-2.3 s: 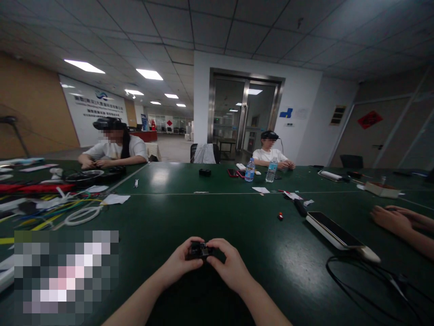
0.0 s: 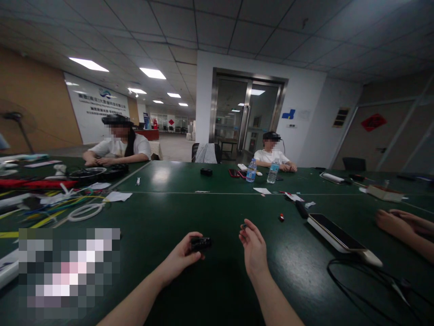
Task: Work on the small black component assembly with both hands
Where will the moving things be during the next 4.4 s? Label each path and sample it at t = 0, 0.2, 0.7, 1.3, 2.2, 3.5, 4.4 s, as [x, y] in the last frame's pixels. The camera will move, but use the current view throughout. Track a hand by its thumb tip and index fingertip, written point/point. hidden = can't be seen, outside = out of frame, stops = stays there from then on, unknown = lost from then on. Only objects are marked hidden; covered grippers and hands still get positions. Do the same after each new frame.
tiny dark metallic insert piece: [243, 226] [235, 228] [204, 247] [206, 250] stops
left hand: [200, 254]/[201, 237] [202, 254]/[202, 237] [205, 258]/[205, 242] [203, 247]/[206, 243] [205, 244]/[205, 245] [204, 249]/[205, 243] [204, 251]/[205, 243]
right hand: [246, 227]/[245, 221] [237, 230]/[237, 224] [206, 258]/[204, 248] [211, 258]/[209, 238] [209, 258]/[208, 256] [209, 257]/[205, 248] [211, 256]/[210, 240]

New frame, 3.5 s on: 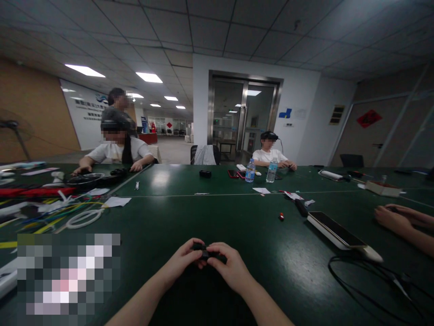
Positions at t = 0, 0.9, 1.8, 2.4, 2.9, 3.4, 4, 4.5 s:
left hand: [203, 252]/[205, 246] [204, 254]/[205, 246] [205, 263]/[204, 246] [204, 262]/[204, 243] [205, 262]/[205, 246] [203, 259]/[204, 244] stops
right hand: [209, 260]/[205, 251] [212, 259]/[210, 242] stops

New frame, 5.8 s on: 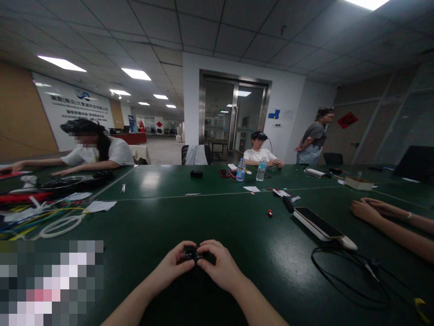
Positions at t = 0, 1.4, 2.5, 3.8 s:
tiny dark metallic insert piece: [197, 254] [220, 231] [196, 254] [196, 252]
right hand: [199, 262]/[196, 254] [222, 232]/[220, 227] [198, 263]/[194, 254] [198, 266]/[196, 247]

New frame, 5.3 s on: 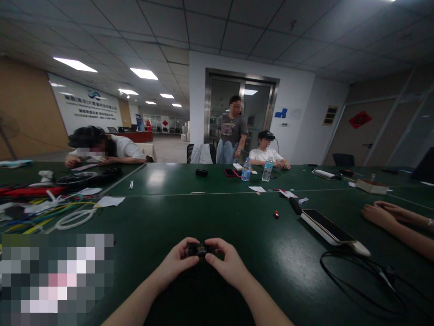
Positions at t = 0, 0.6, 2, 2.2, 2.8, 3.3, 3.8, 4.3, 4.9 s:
tiny dark metallic insert piece: [201, 251] [202, 254] [223, 233] [228, 230] [237, 228] [223, 233] [203, 250] [202, 250] [200, 252]
right hand: [207, 257]/[204, 243] [204, 263]/[201, 254] [225, 233]/[223, 227] [232, 230]/[229, 225] [241, 227]/[237, 223] [225, 233]/[224, 227] [204, 261]/[201, 251] [206, 261]/[203, 244] [204, 264]/[201, 249]

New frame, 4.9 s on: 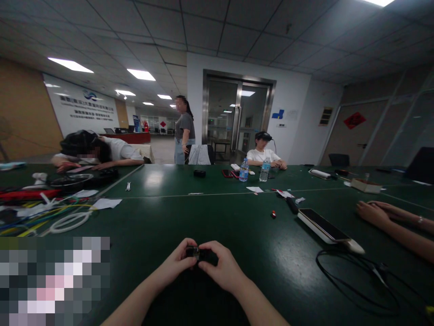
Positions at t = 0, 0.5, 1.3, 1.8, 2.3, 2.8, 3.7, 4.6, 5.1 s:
right hand: [201, 265]/[197, 250] [200, 263]/[197, 248] [205, 256]/[201, 243] [201, 261]/[199, 251] [202, 263]/[199, 255] [202, 264]/[199, 253] [202, 264]/[198, 253] [201, 264]/[198, 253] [204, 256]/[202, 248]

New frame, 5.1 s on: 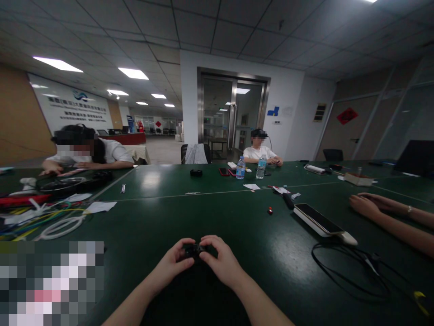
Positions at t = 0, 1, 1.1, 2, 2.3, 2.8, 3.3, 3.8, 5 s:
tiny dark metallic insert piece: [200, 247] [222, 228] [222, 229] [196, 250] [195, 252] [196, 250] [195, 252] [193, 250] [197, 249]
right hand: [202, 255]/[200, 247] [223, 231]/[221, 225] [223, 232]/[221, 225] [199, 259]/[195, 249] [197, 262]/[194, 251] [202, 259]/[196, 244] [200, 261]/[196, 246] [199, 265]/[194, 249] [202, 263]/[197, 245]

